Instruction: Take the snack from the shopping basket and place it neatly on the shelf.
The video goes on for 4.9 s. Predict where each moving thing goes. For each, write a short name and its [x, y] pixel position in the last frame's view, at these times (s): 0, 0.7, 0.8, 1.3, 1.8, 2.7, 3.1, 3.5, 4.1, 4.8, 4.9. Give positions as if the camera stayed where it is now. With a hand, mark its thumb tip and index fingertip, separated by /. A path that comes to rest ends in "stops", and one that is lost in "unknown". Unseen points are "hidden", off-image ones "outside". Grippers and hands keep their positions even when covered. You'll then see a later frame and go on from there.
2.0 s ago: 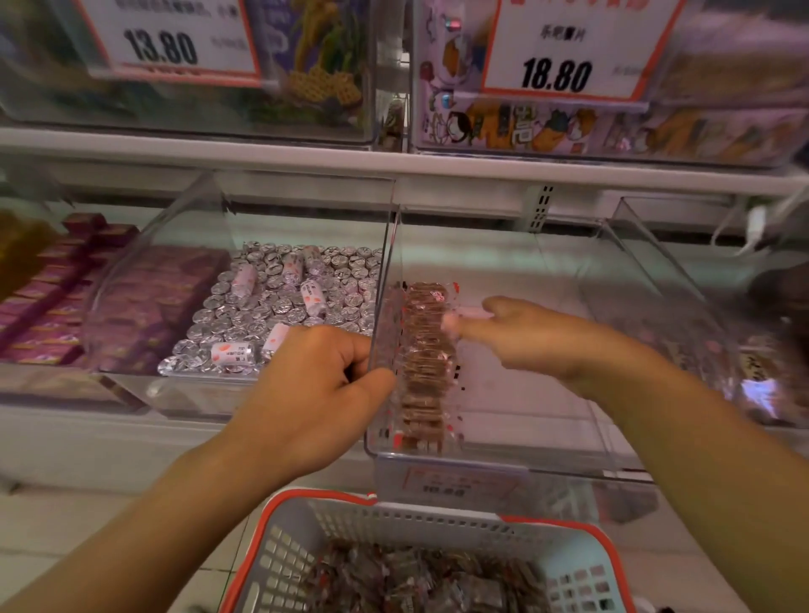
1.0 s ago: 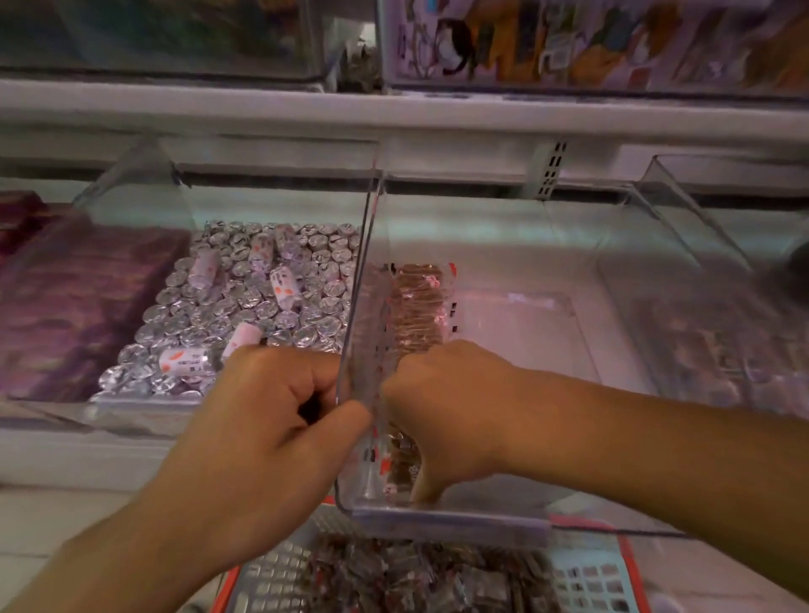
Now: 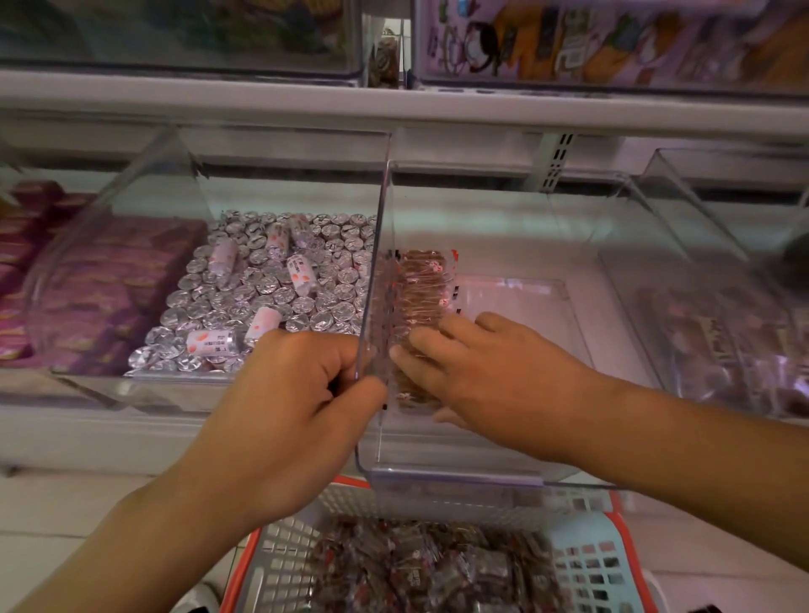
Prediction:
left hand: [372, 390]/[335, 420] [387, 377]/[329, 417] [395, 365]/[323, 412] [406, 352]/[322, 414] [376, 392]/[327, 419] [376, 380]/[330, 417] [380, 382]/[331, 417] [395, 374]/[326, 420] [401, 361]/[332, 407] [322, 561]/[289, 588] outside
right hand: [435, 400]/[404, 348] [421, 417]/[439, 385] [419, 416]/[437, 382] [405, 416]/[425, 394] [430, 424]/[440, 383] [430, 399]/[415, 317] [405, 392]/[405, 314] [389, 405]/[394, 306] [392, 394]/[392, 295] [511, 415]/[495, 436] [446, 602]/outside

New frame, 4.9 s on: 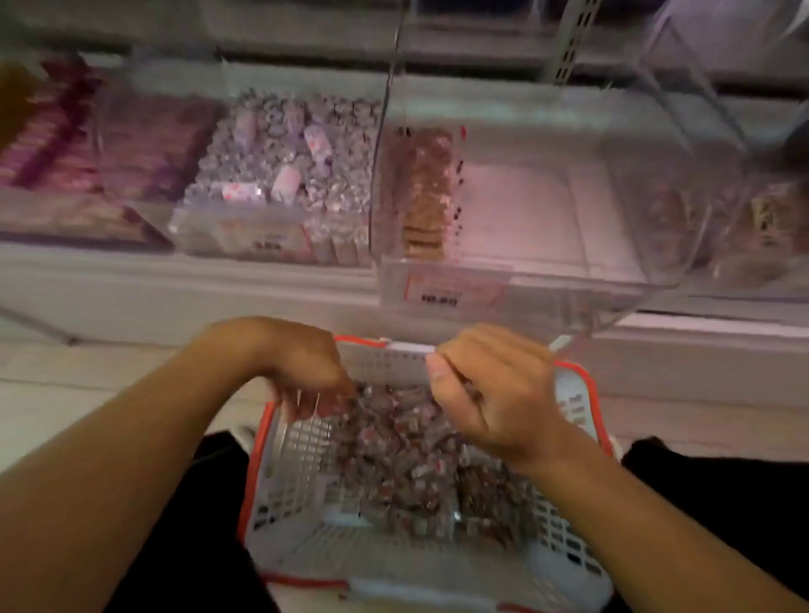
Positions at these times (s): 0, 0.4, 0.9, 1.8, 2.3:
handful of clear-wrapped snacks: hidden hidden hidden [387, 486] [420, 482]
left hand: [351, 403]/[324, 418] [394, 526]/[367, 495] [389, 517]/[385, 482] [379, 494]/[372, 495] [414, 466]/[412, 480]
right hand: [434, 339]/[442, 368] [427, 515]/[469, 448] [435, 493]/[434, 464] [434, 477]/[434, 476] [439, 474]/[431, 460]

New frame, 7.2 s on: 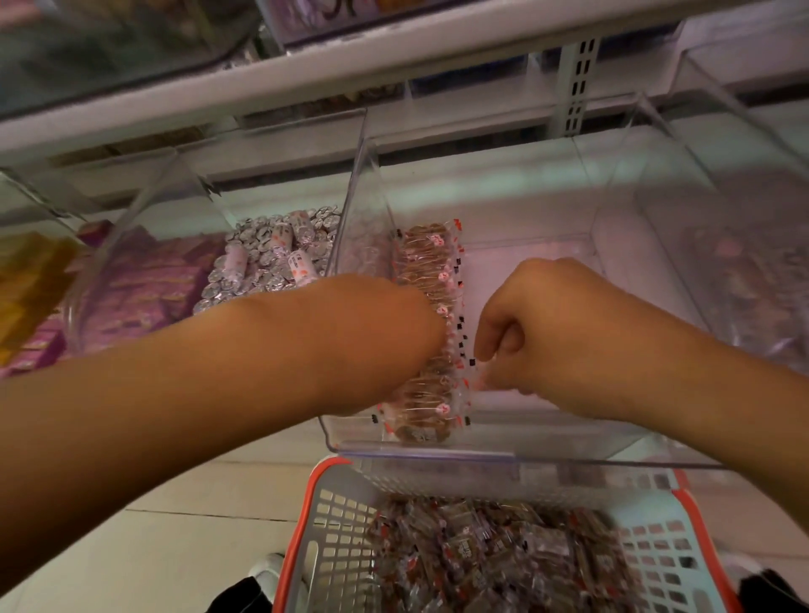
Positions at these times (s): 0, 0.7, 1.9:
handful of clear-wrapped snacks: [425, 398] [434, 300] hidden
left hand: [398, 381]/[397, 361] outside outside
right hand: [462, 377]/[476, 373] outside/[505, 602] outside

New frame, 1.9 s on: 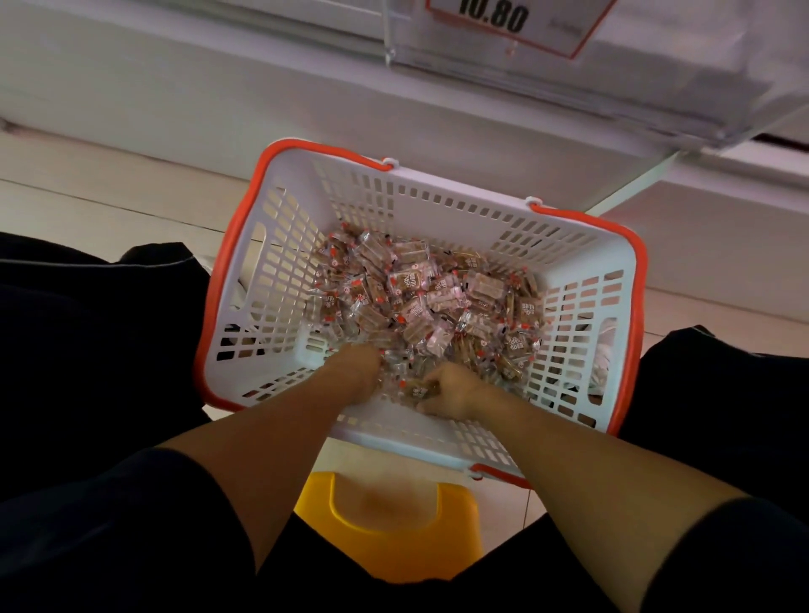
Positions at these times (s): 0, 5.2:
handful of clear-wrapped snacks: [402, 383] outside
left hand: [371, 375]/[371, 370] outside
right hand: [418, 408]/[423, 400] outside

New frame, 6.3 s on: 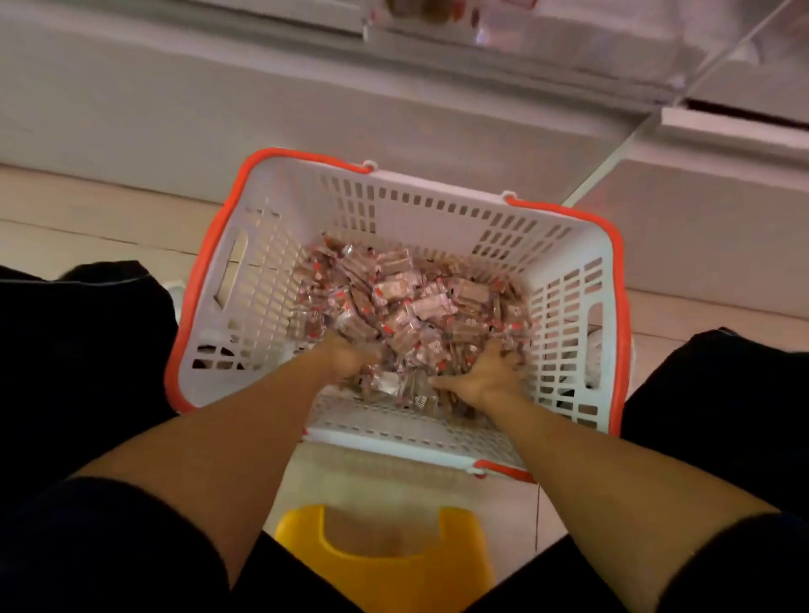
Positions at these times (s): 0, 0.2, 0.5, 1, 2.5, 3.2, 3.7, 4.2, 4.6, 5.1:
handful of clear-wrapped snacks: hidden hidden hidden [439, 352] outside outside outside outside outside outside
right hand: [428, 380]/[496, 336] [424, 371]/[483, 326] [422, 368]/[460, 327] [439, 364]/[468, 338] outside outside outside outside outside outside

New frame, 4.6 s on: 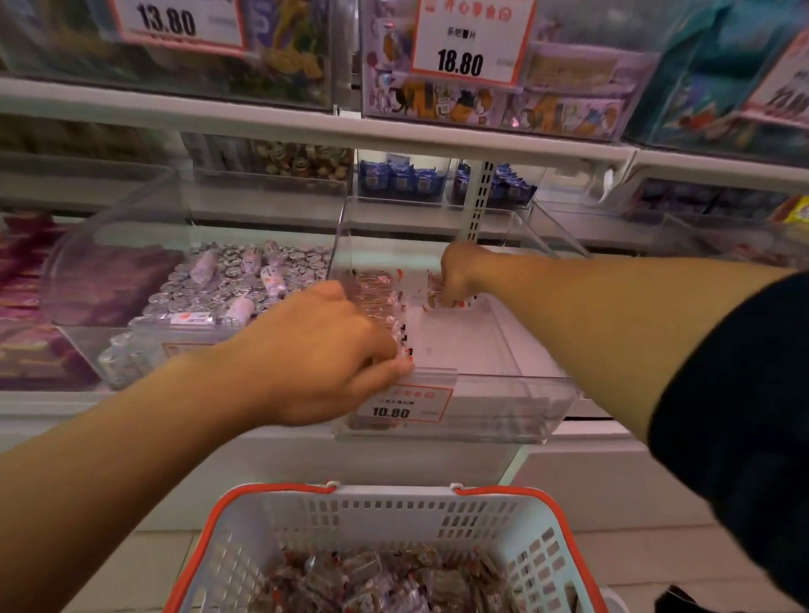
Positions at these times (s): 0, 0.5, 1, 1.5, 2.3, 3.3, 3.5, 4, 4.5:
handful of clear-wrapped snacks: [449, 291] [421, 289] [423, 299] stops
handful of clear-wrapped snacks: hidden hidden hidden hidden hidden outside outside [424, 567] [521, 555]
left hand: [419, 356]/[366, 368] [402, 387]/[371, 378] [400, 404]/[370, 387] [395, 426]/[354, 435] outside outside outside [455, 582]/[461, 575] [536, 560]/[565, 595]
right hand: [437, 303]/[451, 288] [429, 300]/[452, 273] [430, 312]/[440, 292] [451, 283]/[451, 285] outside outside outside [477, 523]/[471, 527] [559, 538]/[540, 468]

